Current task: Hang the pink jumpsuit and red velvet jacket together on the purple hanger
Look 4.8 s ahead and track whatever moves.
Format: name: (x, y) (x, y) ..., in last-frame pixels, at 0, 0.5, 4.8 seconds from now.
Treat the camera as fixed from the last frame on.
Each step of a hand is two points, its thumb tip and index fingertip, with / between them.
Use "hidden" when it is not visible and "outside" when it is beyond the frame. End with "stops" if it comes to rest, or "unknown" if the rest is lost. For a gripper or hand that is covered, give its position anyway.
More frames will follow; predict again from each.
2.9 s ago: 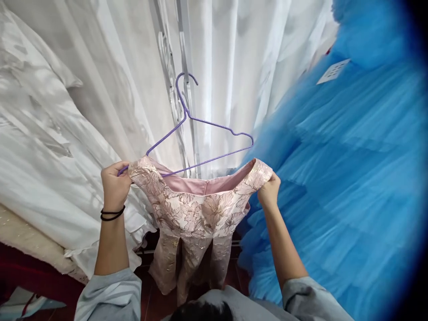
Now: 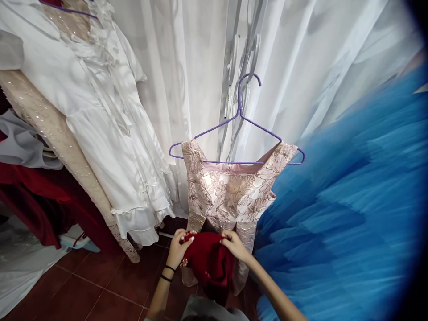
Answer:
red velvet jacket: (211, 260) (230, 225) (201, 184)
left hand: (192, 236)/(187, 241) (169, 212)/(164, 204) (202, 142)/(197, 150)
right hand: (222, 240)/(227, 242) (292, 176)/(299, 181) unknown

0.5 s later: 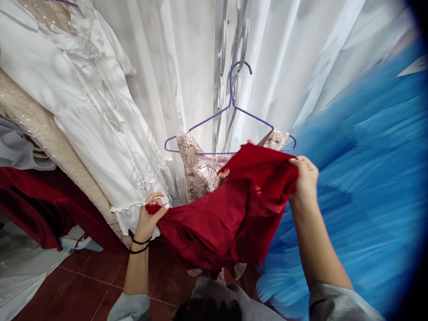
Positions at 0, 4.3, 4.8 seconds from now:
red velvet jacket: (227, 212) (198, 176) (201, 176)
left hand: (169, 204)/(163, 198) (197, 134)/(193, 143) (198, 137)/(195, 144)

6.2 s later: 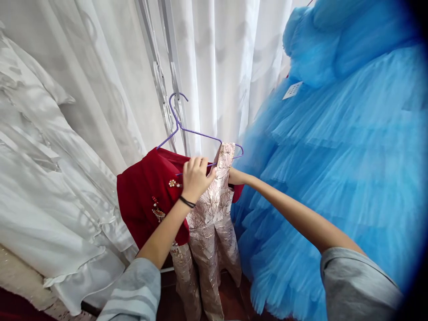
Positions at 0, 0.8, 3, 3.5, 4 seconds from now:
red velvet jacket: (157, 192) (195, 160) (199, 181) (186, 185) (195, 184)
purple hanger: (184, 141) (185, 145) hidden (179, 131) (178, 130)
left hand: (208, 168)/(203, 163) (216, 175)/(209, 170) unknown
right hand: (224, 179)/(219, 179) (255, 119)/(252, 115) (251, 190)/(252, 187) (216, 162)/(220, 170) (224, 177)/(225, 182)

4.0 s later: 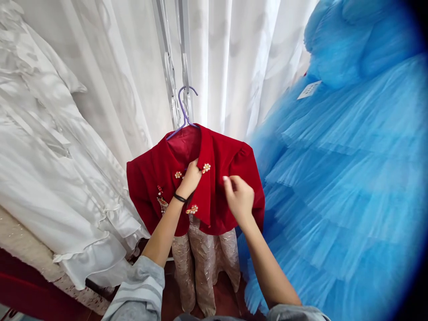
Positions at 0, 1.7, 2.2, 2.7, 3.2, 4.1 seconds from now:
left hand: (207, 156)/(210, 161) (226, 216)/(233, 205) (178, 200)/(176, 187) (187, 189)/(194, 181) (183, 198)/(180, 183) (167, 185)/(168, 192)
right hand: (229, 175)/(230, 181) (179, 207)/(178, 202) (197, 189)/(195, 182) (224, 191)/(232, 180) (173, 230)/(167, 220) (228, 217)/(230, 217)

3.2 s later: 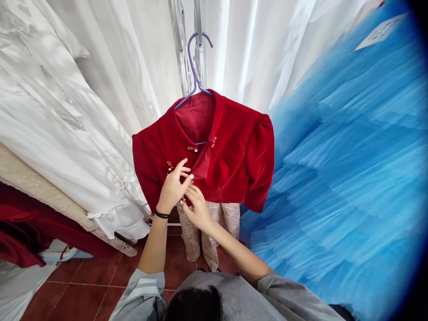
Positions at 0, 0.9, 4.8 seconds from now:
left hand: (191, 174)/(189, 159) (175, 161)/(177, 167) (138, 176)/(134, 163)
right hand: (181, 203)/(176, 194) (237, 195)/(238, 195) (215, 209)/(217, 207)

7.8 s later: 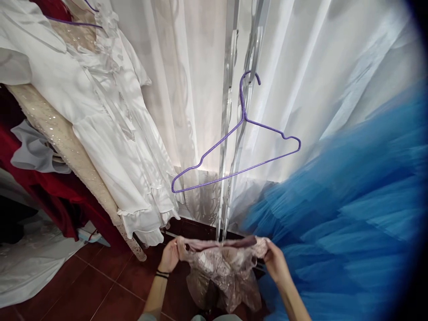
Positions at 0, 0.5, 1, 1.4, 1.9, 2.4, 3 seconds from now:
pink floral jumpsuit: (221, 272) (219, 246) (222, 256) (222, 247) (237, 230) (238, 223) (226, 229)
purple hanger: (241, 141) (241, 141) (241, 143) (236, 140) (236, 140) (232, 137) (237, 137)
left hand: (183, 242)/(183, 244) (180, 195)/(166, 177) (191, 206)/(182, 184) (184, 172)/(177, 165) (186, 163)/(173, 156) (184, 159)/(173, 154) (186, 152)/(183, 148)
right hand: (265, 244)/(264, 245) (273, 222)/(297, 204) (279, 220)/(290, 210) (295, 199)/(302, 187) (314, 169)/(300, 166) (293, 148)/(300, 132) (300, 157)/(293, 155)

